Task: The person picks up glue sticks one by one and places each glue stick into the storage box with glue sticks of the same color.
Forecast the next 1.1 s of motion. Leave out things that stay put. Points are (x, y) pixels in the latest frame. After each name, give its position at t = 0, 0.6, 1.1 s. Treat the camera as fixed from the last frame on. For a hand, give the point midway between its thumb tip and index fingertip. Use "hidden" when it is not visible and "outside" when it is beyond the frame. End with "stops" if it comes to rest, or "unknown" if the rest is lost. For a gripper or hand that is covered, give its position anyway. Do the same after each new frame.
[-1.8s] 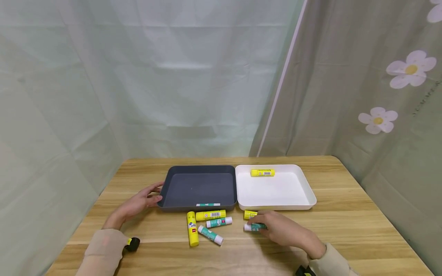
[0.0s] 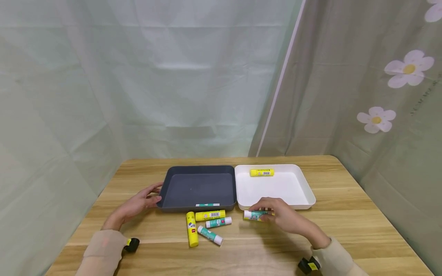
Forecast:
white and green glue stick: (256, 215) (255, 200) (249, 187)
right hand: (246, 216) (245, 201) (240, 189)

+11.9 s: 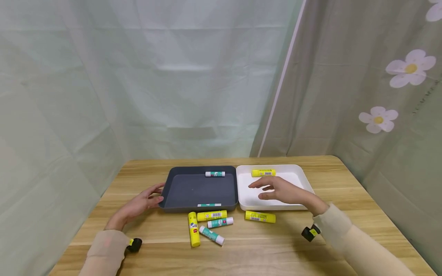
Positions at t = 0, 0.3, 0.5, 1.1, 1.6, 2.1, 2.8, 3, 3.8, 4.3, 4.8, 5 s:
right hand: (246, 193) (248, 200) (250, 203) (256, 212) (256, 215) (253, 220) (254, 221) (252, 222) stops

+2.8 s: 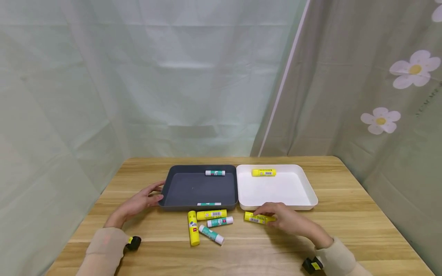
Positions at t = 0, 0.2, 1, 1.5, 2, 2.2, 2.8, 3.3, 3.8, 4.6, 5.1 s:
yellow glue stick: (260, 219) (259, 222) (259, 222) (259, 221) (259, 222) (259, 222) (259, 222) (260, 219) (262, 214) (266, 204) (270, 195)
right hand: (254, 221) (252, 222) (251, 223) (251, 223) (251, 223) (251, 224) (251, 223) (253, 220) (255, 216) (259, 205) (262, 196)

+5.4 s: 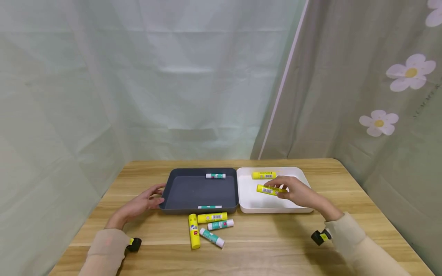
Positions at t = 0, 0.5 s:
yellow glue stick: (271, 191) (273, 182)
right hand: (264, 192) (266, 182)

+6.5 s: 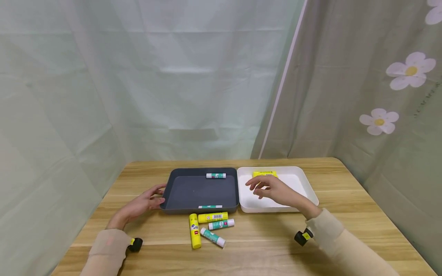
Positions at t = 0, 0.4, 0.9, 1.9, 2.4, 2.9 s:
right hand: (243, 190) (238, 196) (231, 203) (218, 218) (211, 227) (207, 234)

